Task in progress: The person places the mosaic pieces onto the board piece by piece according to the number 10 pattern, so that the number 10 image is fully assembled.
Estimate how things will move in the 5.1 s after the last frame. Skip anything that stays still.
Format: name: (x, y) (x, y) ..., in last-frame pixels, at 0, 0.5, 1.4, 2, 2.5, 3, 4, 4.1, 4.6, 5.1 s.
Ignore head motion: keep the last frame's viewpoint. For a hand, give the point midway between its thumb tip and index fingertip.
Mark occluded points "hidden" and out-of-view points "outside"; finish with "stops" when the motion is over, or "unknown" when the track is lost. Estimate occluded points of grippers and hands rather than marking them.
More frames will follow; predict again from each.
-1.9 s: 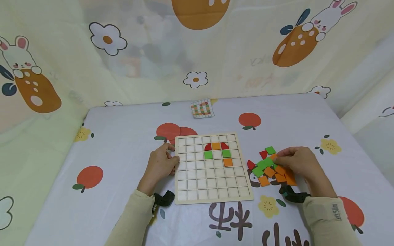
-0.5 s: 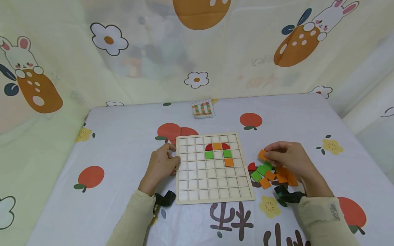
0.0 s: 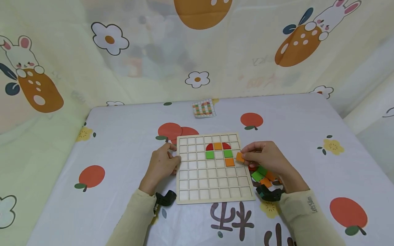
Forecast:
orange square tile: (240, 158) (223, 160) (212, 163) stops
green square tile: (272, 150) (272, 150) (272, 150) (272, 150) (272, 150) (272, 151) (271, 152) (271, 151) (248, 160) (234, 169)
right hand: (247, 153) (231, 156) (220, 158) (219, 159) (229, 151) (269, 144) (274, 147) (274, 145) (253, 155) (241, 163)

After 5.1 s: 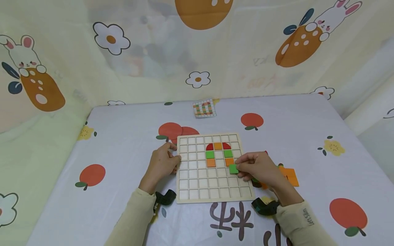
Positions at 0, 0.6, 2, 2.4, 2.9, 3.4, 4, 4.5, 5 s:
green square tile: hidden hidden (268, 166) (267, 165) (255, 161) (233, 166) (216, 169) (214, 170) (212, 172)
right hand: (241, 163) (238, 166) (271, 165) (270, 163) (261, 156) (240, 161) (224, 165) (221, 166) (221, 168)

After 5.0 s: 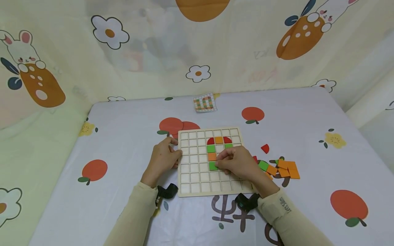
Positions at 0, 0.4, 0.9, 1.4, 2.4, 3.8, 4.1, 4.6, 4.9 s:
orange square tile: hidden hidden hidden (281, 165) (239, 167) (224, 176) stops
right hand: (222, 162) (226, 157) (264, 150) (281, 161) (246, 163) (232, 170) (240, 162) (258, 158) (257, 159)

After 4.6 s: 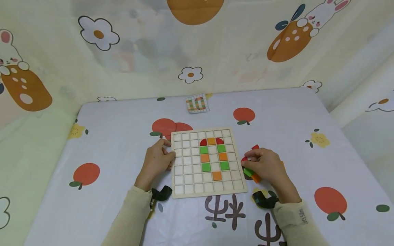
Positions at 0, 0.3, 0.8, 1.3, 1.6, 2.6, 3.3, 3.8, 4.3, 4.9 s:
red quarter-circle tile: (244, 161) (244, 161) (244, 159) (238, 162) (234, 165) (209, 175) stops
right hand: (249, 158) (248, 159) (248, 156) (244, 157) (239, 160) (216, 169) (215, 171) (230, 153) (260, 144) (258, 148)

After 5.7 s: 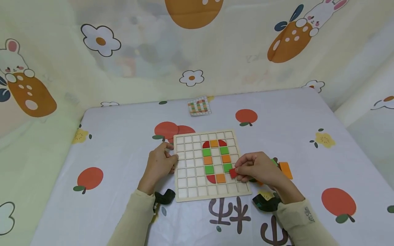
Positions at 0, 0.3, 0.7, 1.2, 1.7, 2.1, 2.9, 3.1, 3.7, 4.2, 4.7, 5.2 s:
orange square tile: (284, 166) (284, 166) (284, 166) (284, 166) (284, 166) (284, 166) (283, 166) (283, 165) (283, 165) (282, 163) (233, 144) (193, 145)
right hand: (240, 167) (239, 171) (238, 171) (238, 170) (266, 151) (286, 159) (285, 163) (285, 163) (286, 163) (284, 159) (239, 141) (201, 142)

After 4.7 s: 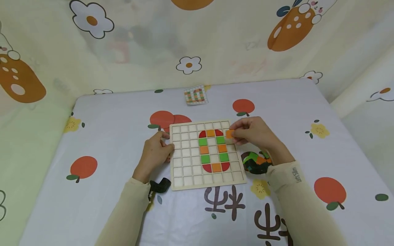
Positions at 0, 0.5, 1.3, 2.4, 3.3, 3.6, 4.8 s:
orange square tile: (230, 135) (189, 135) (178, 136) stops
green square tile: (268, 154) (268, 154) (268, 154) (268, 154) (267, 155) (267, 156) (262, 146)
right hand: (236, 132) (197, 132) (186, 132) (185, 135) (248, 141) (263, 147) (266, 141)

